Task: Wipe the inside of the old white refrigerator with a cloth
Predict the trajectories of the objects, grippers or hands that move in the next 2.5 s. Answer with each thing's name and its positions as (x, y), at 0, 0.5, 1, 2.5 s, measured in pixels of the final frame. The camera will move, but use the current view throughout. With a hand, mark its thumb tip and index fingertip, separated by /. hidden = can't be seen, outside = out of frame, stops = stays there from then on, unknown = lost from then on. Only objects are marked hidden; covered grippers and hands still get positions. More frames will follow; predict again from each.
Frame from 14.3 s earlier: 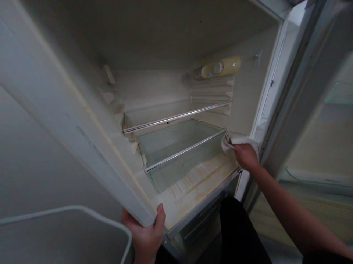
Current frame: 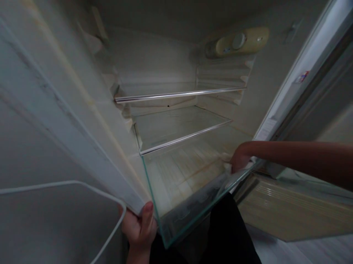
white cloth: (229, 162) (244, 179) (222, 168) (216, 139)
clear green-tinted crisper drawer: (190, 183) (192, 184) (191, 154) (181, 142)
left hand: (150, 202)/(128, 191) (150, 201)/(138, 192) (131, 213)/(127, 194) (140, 205)/(122, 195)
right hand: (215, 141)/(224, 143) (245, 191)/(249, 183) (207, 184)/(204, 168) (204, 144)/(223, 129)

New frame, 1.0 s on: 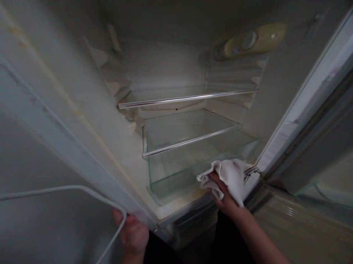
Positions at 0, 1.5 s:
white cloth: (227, 176) (223, 144)
clear green-tinted crisper drawer: (196, 158) (188, 144)
left hand: (129, 213)/(129, 194) (137, 207)/(123, 194)
right hand: (209, 192)/(207, 174) (210, 148)/(231, 133)

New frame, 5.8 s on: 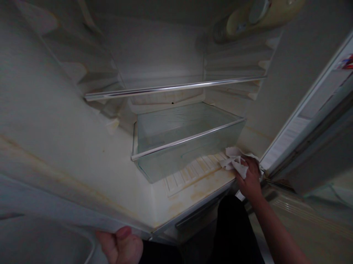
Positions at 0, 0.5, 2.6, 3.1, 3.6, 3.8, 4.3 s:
white cloth: (238, 161) (237, 161) (236, 161) (238, 162) (221, 169) (216, 172) (163, 193)
right hand: (235, 170)/(234, 161) (235, 170)/(235, 161) (236, 171)/(236, 161) (236, 171)/(234, 162) (220, 180)/(221, 167) (218, 182)/(217, 168) (162, 240)/(155, 215)

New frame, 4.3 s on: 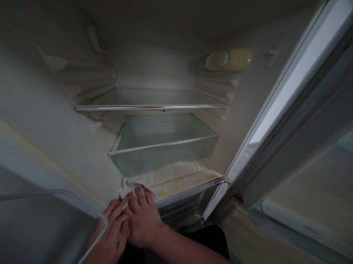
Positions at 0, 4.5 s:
left hand: (126, 222)/(129, 218) (290, 243)/(276, 230)

